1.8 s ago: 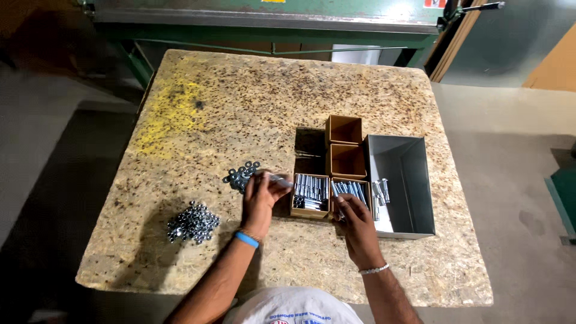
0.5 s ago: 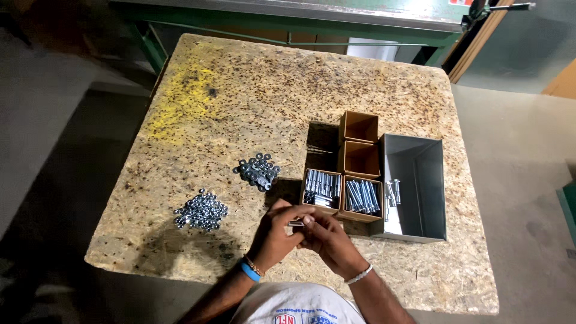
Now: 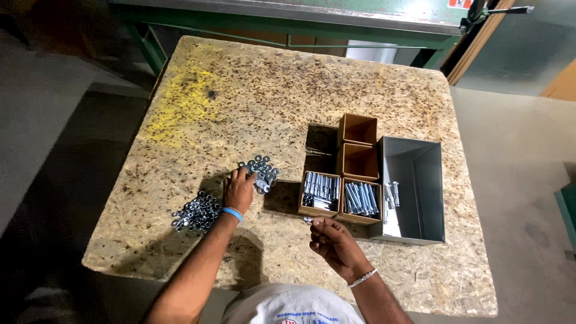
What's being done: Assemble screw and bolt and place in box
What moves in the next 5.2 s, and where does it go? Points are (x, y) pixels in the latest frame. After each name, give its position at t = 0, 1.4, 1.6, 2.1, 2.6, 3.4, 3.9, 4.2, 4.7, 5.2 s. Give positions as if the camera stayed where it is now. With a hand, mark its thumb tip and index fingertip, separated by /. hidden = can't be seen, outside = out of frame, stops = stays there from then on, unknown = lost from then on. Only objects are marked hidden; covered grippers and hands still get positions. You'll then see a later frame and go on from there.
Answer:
long silver bolt: (310, 221) (296, 218) (289, 220) (292, 216) (293, 220) (314, 240) (314, 242) (322, 241) (340, 239) (342, 233)
silver anchor sleeve: (314, 222) (298, 219) (292, 222) (295, 218) (296, 222) (317, 242) (317, 242) (325, 241) (342, 240) (344, 233)
flat steel washer: hidden (288, 210) (284, 216) (290, 215) (290, 218) (300, 238) (301, 238) (308, 237) (322, 236) (322, 228)
small hex nut: hidden hidden hidden hidden hidden (295, 238) (295, 239) (305, 238) (319, 235) (318, 228)
left hand: (250, 183)/(256, 174) (287, 213)/(290, 207) (280, 221)/(285, 210) (217, 234)/(217, 229) (222, 229)/(217, 234) (296, 243)/(296, 233) (298, 243)/(298, 236) (308, 241)/(308, 233) (323, 234)/(319, 235) (321, 231)/(321, 226)
right hand: (315, 224)/(316, 227) (301, 222)/(307, 228) (293, 220)/(299, 226) (295, 219)/(301, 226) (297, 224)/(303, 229) (307, 243)/(310, 242) (308, 242)/(308, 242) (317, 244)/(317, 240) (333, 242)/(333, 238) (332, 236)/(332, 230)

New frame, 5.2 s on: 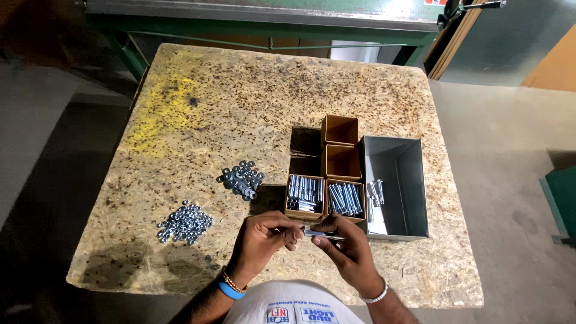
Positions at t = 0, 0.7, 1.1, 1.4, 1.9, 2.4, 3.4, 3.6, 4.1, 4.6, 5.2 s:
long silver bolt: (323, 235) (317, 225) (310, 219) (307, 216) (309, 218) (313, 191) (313, 189) (315, 189) (312, 189) (302, 198) (306, 205)
silver anchor sleeve: (325, 235) (318, 225) (312, 220) (309, 217) (311, 218) (315, 192) (315, 189) (317, 188) (314, 190) (304, 199) (308, 206)
flat steel washer: (303, 231) (301, 221) (294, 217) (292, 215) (294, 215) (297, 189) (297, 185) (298, 184) (296, 186) (295, 197) (294, 202)
small hex nut: (300, 231) (298, 219) (290, 215) (288, 214) (289, 215) (293, 188) (294, 183) (293, 184) (292, 185) (292, 196) (293, 201)
left hand: (302, 235)/(303, 229) (300, 226)/(299, 215) (292, 218)/(292, 208) (289, 218)/(290, 208) (291, 218)/(293, 210) (294, 190)/(294, 182) (293, 184)/(297, 179) (290, 188)/(295, 176) (291, 182)/(294, 192) (291, 197)/(292, 189) (292, 198)/(293, 196)
right hand: (314, 239)/(314, 233) (310, 226)/(312, 225) (300, 220)/(304, 215) (299, 216)/(301, 214) (299, 216)/(301, 214) (302, 191)/(304, 187) (302, 188)/(305, 185) (304, 188)/(306, 184) (300, 190)/(303, 185) (302, 195)/(302, 196) (295, 211)/(299, 200)

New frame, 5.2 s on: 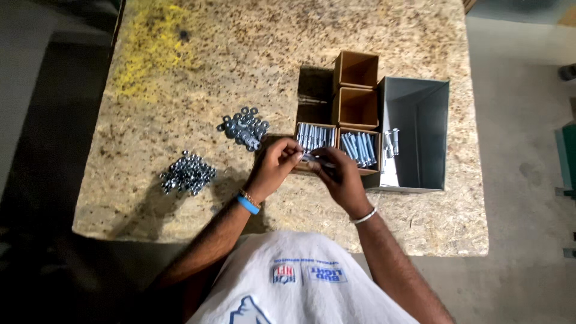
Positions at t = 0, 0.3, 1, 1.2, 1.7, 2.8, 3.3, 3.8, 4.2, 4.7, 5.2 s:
long silver bolt: (317, 160) (315, 166) (396, 148) (396, 146) hidden hidden hidden hidden hidden hidden hidden
left hand: (301, 153)/(302, 150) (303, 164)/(303, 161) (283, 177)/(288, 175) (281, 178)/(286, 178) (272, 158)/(273, 156) (180, 303)/(136, 29) (121, 196)/outside (207, 42)/outside (224, 81)/(205, 70) (228, 85)/(218, 83) (252, 135)/(245, 133)
right hand: (304, 167)/(309, 155) (312, 164)/(307, 171) (395, 149)/(396, 143) (394, 148)/(399, 145) (356, 157)/(362, 150) unknown

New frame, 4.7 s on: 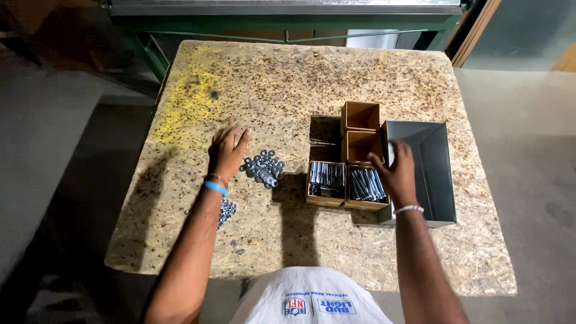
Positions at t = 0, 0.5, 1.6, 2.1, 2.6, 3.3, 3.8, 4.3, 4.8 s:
long silver bolt: hidden hidden hidden hidden (375, 176) (359, 196) (344, 189) (329, 201) (313, 212)
silver anchor sleeve: hidden hidden hidden hidden hidden (308, 164) (282, 182) (295, 203) (317, 215)
left hand: (251, 127)/(242, 127) (270, 169)/(264, 169) (308, 180)/(303, 167) (318, 183)/(317, 167) (314, 185)/(315, 160) (307, 167)/(310, 161) (286, 167)/(291, 164) (306, 205)/(307, 194) (296, 197)/(294, 186)
right hand: (366, 157)/(386, 142) (361, 193)/(369, 186) (360, 190)/(364, 189) (362, 181)/(366, 175) (368, 173)/(370, 167) (359, 190)/(356, 186) (344, 187)/(341, 186) (315, 201)/(318, 202) (316, 211)/(314, 213)

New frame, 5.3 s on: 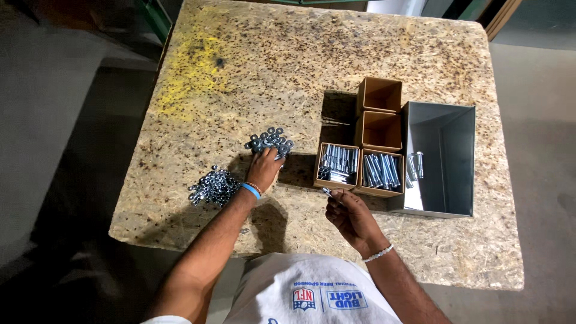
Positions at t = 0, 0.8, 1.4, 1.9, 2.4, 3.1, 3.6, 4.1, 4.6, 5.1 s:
long silver bolt: (331, 195) (323, 196) (320, 195) (333, 200) (337, 201) (344, 196) (345, 193) (338, 197) (425, 159) (417, 159)
silver anchor sleeve: (335, 198) (323, 200) (319, 203) (335, 206) (344, 206) (351, 200) (352, 196) (345, 198) (428, 162) (419, 162)
flat steel washer: hidden (314, 190) (310, 191) (325, 194) (331, 201) (333, 195) (334, 191) (333, 196) (424, 152) hidden
small hex nut: hidden hidden hidden hidden (326, 200) (329, 194) (331, 190) (330, 196) (424, 150) hidden
left hand: (279, 166)/(282, 161) (307, 198)/(310, 188) (236, 195)/(233, 194) (259, 189)/(256, 185) (333, 206)/(327, 193) (326, 191)/(329, 181) (315, 188)/(324, 183) (330, 194)/(327, 198) (309, 181)/(311, 183) (295, 184)/(299, 191)
right hand: (333, 195)/(334, 197) (314, 188)/(319, 195) (315, 192)/(318, 197) (332, 197)/(332, 200) (336, 204)/(336, 204) (341, 198)/(341, 196) (340, 194)/(342, 192) (340, 199)/(340, 205) (423, 166)/(427, 159) (416, 165)/(423, 162)

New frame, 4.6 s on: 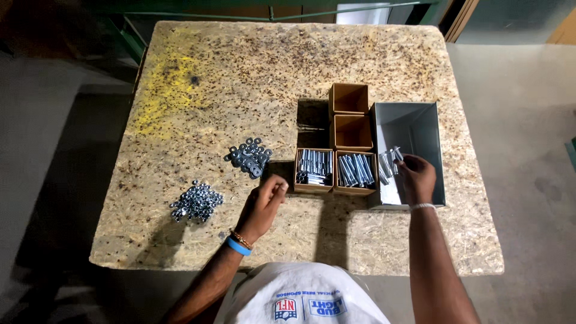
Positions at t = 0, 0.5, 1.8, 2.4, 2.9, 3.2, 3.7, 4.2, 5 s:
long silver bolt: hidden hidden (390, 156) (366, 187) (339, 173) (334, 180) (303, 200) (312, 202) (305, 198)
silver anchor sleeve: hidden hidden hidden (331, 165) (305, 151) (288, 189) (298, 201) (316, 204) (310, 200)
flat steel washer: hidden hidden hidden hidden hidden hidden hidden (258, 172) (289, 188)
left hand: (285, 187)/(288, 189) (272, 191)/(278, 198) (330, 175)/(331, 151) (331, 169)/(329, 160) (303, 147)/(311, 153) (301, 188)/(304, 179) (302, 203)/(302, 199) (262, 179)/(256, 175) (287, 193)/(291, 187)
right hand: (396, 164)/(400, 156) (392, 163)/(399, 159) (395, 150)/(395, 151) (364, 179)/(359, 181) (346, 177)/(342, 174) (324, 178)/(323, 178) (298, 190)/(300, 192) (311, 199)/(309, 201) (307, 197)/(306, 199)

